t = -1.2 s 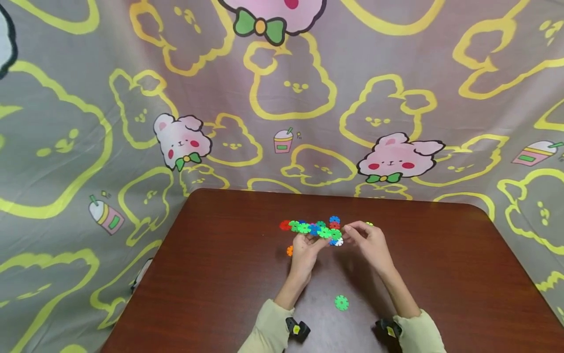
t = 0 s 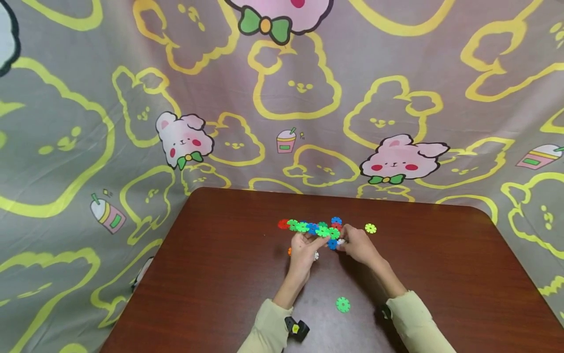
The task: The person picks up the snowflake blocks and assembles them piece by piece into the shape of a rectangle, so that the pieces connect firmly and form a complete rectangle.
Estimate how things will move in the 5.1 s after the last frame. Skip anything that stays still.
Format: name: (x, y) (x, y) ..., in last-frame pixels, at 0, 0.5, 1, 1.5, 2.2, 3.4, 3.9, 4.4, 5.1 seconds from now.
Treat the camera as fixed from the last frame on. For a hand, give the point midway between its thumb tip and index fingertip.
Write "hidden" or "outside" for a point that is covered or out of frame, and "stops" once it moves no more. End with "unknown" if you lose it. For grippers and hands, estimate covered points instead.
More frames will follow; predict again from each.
multicolored snowflake block chain: (311, 228) (309, 228) (311, 229) (313, 232) (311, 229) (316, 266) (312, 264) (323, 263) (327, 267)
white snowflake block: (340, 242) (345, 236) (346, 239) (344, 240) (341, 238) (337, 244) (323, 234) (319, 233) (325, 236)
blue snowflake block: (333, 244) (333, 244) (333, 244) (333, 244) (333, 244) (333, 244) (333, 244) (334, 246) (340, 235)
left hand: (328, 235) (327, 235) (328, 235) (331, 238) (329, 237) (332, 242) (321, 234) (316, 234) (321, 235)

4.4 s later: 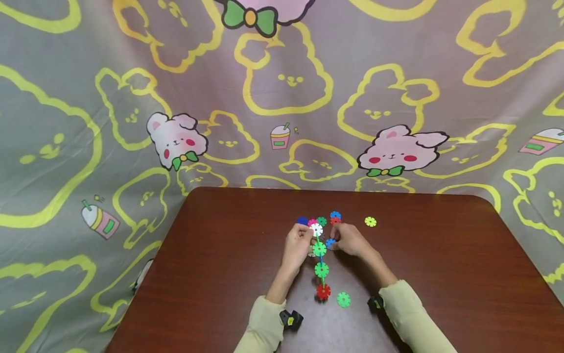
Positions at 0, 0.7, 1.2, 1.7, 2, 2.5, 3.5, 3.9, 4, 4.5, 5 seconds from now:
blue snowflake block: (330, 243) (335, 233) (333, 234) (334, 235) (332, 236) (330, 236) (330, 234) (330, 234) (330, 234) (327, 231) (326, 231)
left hand: (313, 231) (318, 232) (318, 232) (318, 232) (320, 232) (319, 233) (324, 233) (322, 235) (321, 235) stops
right hand: (331, 244) (337, 232) (335, 233) (335, 233) (333, 233) (331, 235) (332, 234) (335, 233) (338, 232) (342, 222) (336, 223)

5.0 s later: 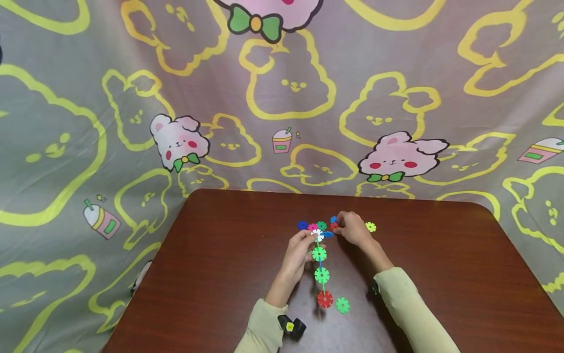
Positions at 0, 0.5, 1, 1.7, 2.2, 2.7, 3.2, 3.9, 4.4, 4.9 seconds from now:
red snowflake block: (334, 227) (338, 231) (342, 238) (341, 241) (342, 242) (342, 245) (340, 243) (333, 241) stops
right hand: (336, 227) (339, 227) (342, 232) (340, 235) (340, 237) (338, 239) (338, 235) (359, 223) (376, 222) (371, 228)

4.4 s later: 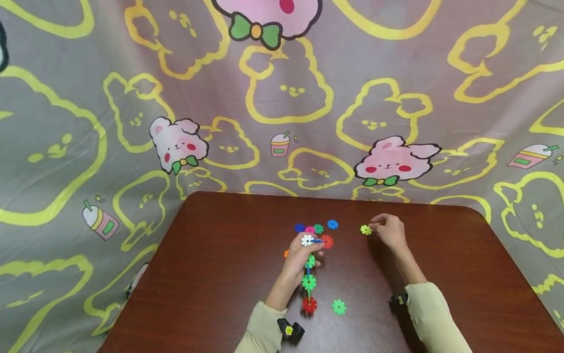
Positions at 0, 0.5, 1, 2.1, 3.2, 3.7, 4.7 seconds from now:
yellow snowflake block: (366, 229) (366, 229) (359, 232) (342, 247) (334, 248) (344, 241) (335, 245)
right hand: (372, 225) (367, 230) (362, 233) (342, 244) (335, 248) (344, 241) (337, 245)

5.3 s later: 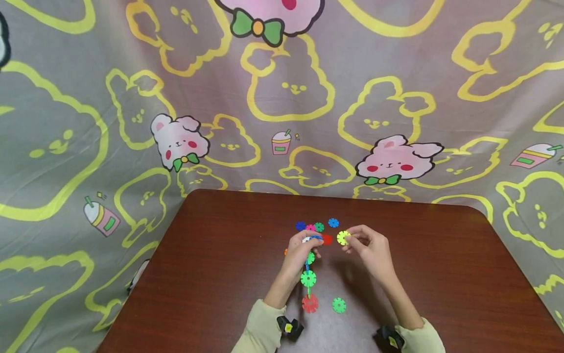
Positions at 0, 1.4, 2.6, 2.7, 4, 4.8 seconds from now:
multicolored snowflake block chain: (308, 269) (310, 269) (295, 264) (294, 264) (302, 269) (304, 260)
white snowflake block: (307, 239) (307, 238) (288, 232) (288, 232) (299, 236) (300, 235)
blue snowflake block: (316, 238) (316, 238) (297, 232) (297, 232) (308, 237) (311, 237)
red snowflake block: (327, 239) (326, 238) (307, 231) (307, 232) (318, 238) (321, 235)
yellow snowflake block: (344, 238) (336, 238) (316, 230) (317, 230) (328, 238) (332, 237)
blue snowflake block: (333, 223) (333, 223) (333, 222) (332, 222) (344, 239) (345, 237)
left hand: (323, 240) (324, 239) (305, 230) (305, 230) (316, 237) (320, 236)
right hand: (345, 237) (338, 241) (333, 223) (334, 223) (346, 237) (347, 236)

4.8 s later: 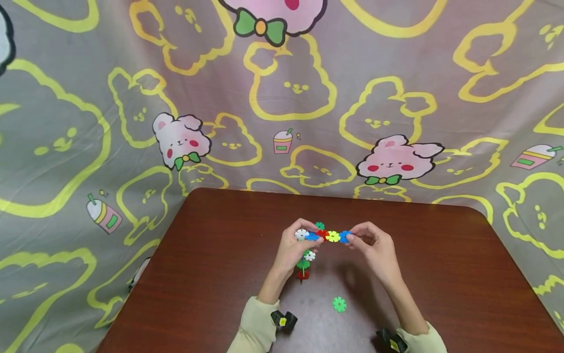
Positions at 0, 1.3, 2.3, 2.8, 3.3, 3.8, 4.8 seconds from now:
multicolored snowflake block chain: (305, 259) (309, 269) (314, 292) (311, 288) (309, 287) (322, 291) (325, 288)
white snowflake block: (301, 234) (305, 237) (294, 272) (288, 272) (287, 270) (298, 276) (300, 273)
blue snowflake block: (312, 236) (316, 238) hidden hidden hidden (301, 267) (304, 266)
red snowflake block: (322, 234) (325, 237) (306, 260) (298, 256) (299, 255) (308, 259) (311, 259)
yellow snowflake block: (333, 236) (335, 238) (312, 252) (301, 247) (301, 246) (311, 249) (313, 250)
blue snowflake block: (345, 236) (345, 237) (318, 242) (306, 238) (306, 238) (314, 240) (318, 241)
dark green snowflake block: (319, 226) (319, 226) (319, 226) (319, 226) (322, 226) (333, 241) (328, 247)
left hand: (320, 235) (324, 237) (318, 244) (305, 239) (306, 240) (314, 243) (317, 242)
right hand: (348, 236) (347, 233) (323, 237) (322, 225) (325, 227) (333, 235) (329, 243)

